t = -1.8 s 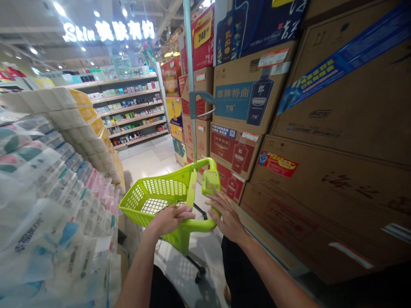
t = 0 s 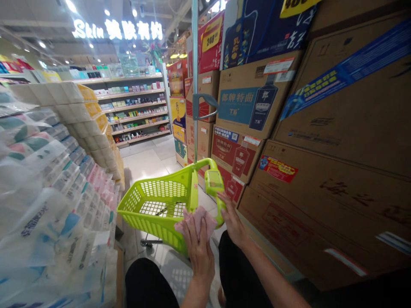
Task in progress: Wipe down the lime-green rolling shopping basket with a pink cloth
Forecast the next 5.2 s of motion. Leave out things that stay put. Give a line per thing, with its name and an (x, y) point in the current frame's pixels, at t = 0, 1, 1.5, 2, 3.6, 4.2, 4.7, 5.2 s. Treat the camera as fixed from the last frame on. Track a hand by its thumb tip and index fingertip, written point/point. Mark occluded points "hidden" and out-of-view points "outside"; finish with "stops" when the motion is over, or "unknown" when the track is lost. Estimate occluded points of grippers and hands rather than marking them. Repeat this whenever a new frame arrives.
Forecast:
lime-green rolling shopping basket: (167, 205) (164, 206) (163, 212) (161, 209) (161, 205) (160, 208) (161, 213) (162, 216)
pink cloth: (195, 223) (226, 214) (226, 182) (225, 191) (211, 173) (198, 187) (201, 178) (204, 170)
left hand: (206, 237)/(204, 220) (181, 218)/(193, 214) (202, 220)/(202, 217) (196, 221)/(197, 217) (184, 225)/(182, 223) (187, 225)/(185, 224) (195, 231)/(192, 230) (192, 245)/(190, 241)
right hand: (221, 211)/(215, 200) (212, 215)/(213, 205) (217, 176)/(216, 175) (220, 185)/(218, 186) (204, 176)/(203, 172) (197, 198)/(192, 198) unknown

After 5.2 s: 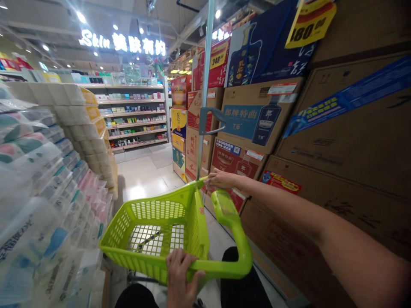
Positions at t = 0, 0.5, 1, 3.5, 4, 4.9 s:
lime-green rolling shopping basket: (166, 233) (163, 226) (168, 220) (171, 215) (169, 216) (168, 218)
pink cloth: (209, 182) (227, 212) (234, 204) (216, 216) (213, 216) (204, 216)
left hand: (201, 271)/(198, 264) (199, 245)/(196, 242) (196, 232)/(193, 223) (202, 215)/(202, 215) (201, 217)/(199, 214) (187, 222)/(191, 223)
right hand: (210, 167)/(209, 165) (231, 213)/(223, 211) (229, 211)/(225, 200) (218, 217)/(224, 212) unknown

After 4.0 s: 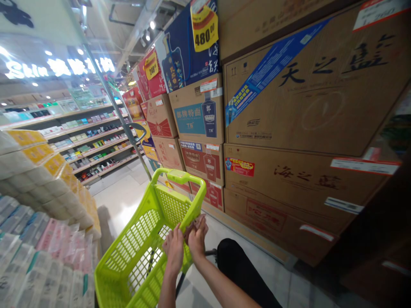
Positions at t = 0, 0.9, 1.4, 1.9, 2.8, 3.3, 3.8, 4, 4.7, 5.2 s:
lime-green rolling shopping basket: (146, 243) (145, 247) (148, 245) (151, 244) (152, 241) (153, 234) (150, 233) (150, 236) stops
pink cloth: (190, 223) (180, 229) (181, 220) (183, 217) (171, 237) (156, 255) (138, 280) (169, 221) (185, 215) (188, 221)
left hand: (178, 231)/(179, 226) (165, 243)/(173, 239) (158, 256)/(164, 251) (142, 276)/(152, 268) outside/(121, 298) outside/(121, 299) outside/(107, 304) (109, 307)/(118, 288) (161, 236)/(167, 231) (159, 238)/(169, 234)

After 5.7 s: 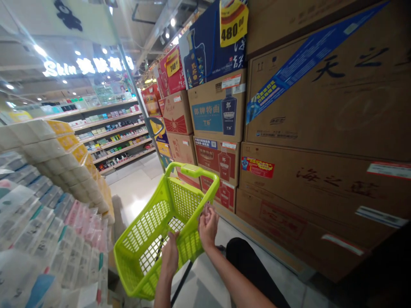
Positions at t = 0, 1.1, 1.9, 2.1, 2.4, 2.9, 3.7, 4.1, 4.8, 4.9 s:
lime-green rolling shopping basket: (164, 228) (166, 218) (162, 220) (162, 220) (163, 217) (166, 216) (163, 220) (163, 225) stops
pink cloth: (207, 211) (209, 199) (205, 201) (202, 197) (198, 200) (193, 199) (190, 209) (186, 219) (177, 238) (182, 251)
left hand: (169, 232)/(178, 233) (176, 223)/(178, 226) (172, 225)/(176, 234) (175, 223)/(179, 238) (171, 224)/(176, 230) (172, 228)/(179, 229) (170, 229)/(180, 228) (163, 242)/(171, 241) (157, 268)/(162, 263) (160, 265)/(165, 260)
right hand: (206, 213)/(209, 207) (209, 204)/(213, 193) (203, 201)/(205, 192) (201, 203)/(204, 194) (199, 203)/(201, 194) (195, 212)/(194, 201) (190, 221)/(189, 209) unknown

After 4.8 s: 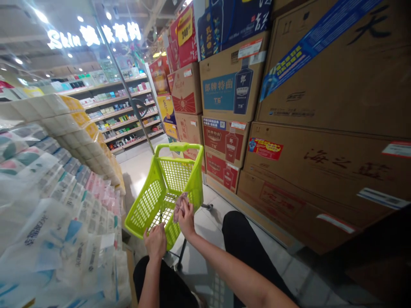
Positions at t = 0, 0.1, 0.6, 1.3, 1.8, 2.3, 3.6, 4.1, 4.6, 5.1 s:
lime-green rolling shopping basket: (167, 194) (169, 193) (175, 190) (180, 186) (177, 186) (175, 187) (178, 185) (174, 187) (172, 185) (168, 184)
pink cloth: (180, 206) (184, 216) (194, 212) (190, 218) (183, 208) (182, 205) (199, 215) (201, 209) (203, 203) (200, 197)
left hand: (163, 226)/(167, 223) (165, 224)/(170, 221) (173, 222)/(178, 219) (170, 219)/(174, 217) (174, 222)/(180, 225) (178, 220)/(183, 223) (185, 224)/(185, 226) (186, 220)/(186, 222) (184, 219)/(183, 217) (186, 217)/(188, 216)
right hand: (184, 213)/(183, 201) (185, 217)/(184, 206) (195, 213)/(193, 204) (193, 221)/(187, 210) (186, 211)/(180, 203) (186, 205)/(178, 204) (202, 215)/(197, 207) unknown

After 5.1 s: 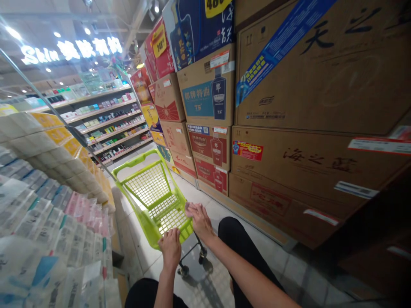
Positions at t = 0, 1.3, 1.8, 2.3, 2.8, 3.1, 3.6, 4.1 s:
lime-green rolling shopping basket: (155, 198) (160, 197) (158, 198) (158, 195) (161, 194) stops
pink cloth: (189, 209) (196, 202) (187, 217) (197, 212) (205, 207) (207, 204) (209, 200) (210, 196)
left hand: (176, 233)/(179, 231) (167, 235)/(171, 230) (154, 232)/(159, 222) (161, 227)/(167, 219) (183, 231)/(184, 236) (187, 233)/(188, 237) (187, 229)/(187, 234) (186, 231)/(188, 231)
right hand: (196, 218)/(186, 209) (203, 211)/(193, 204) (190, 230)/(179, 218) (201, 222)/(196, 207) (205, 213)/(206, 201) unknown

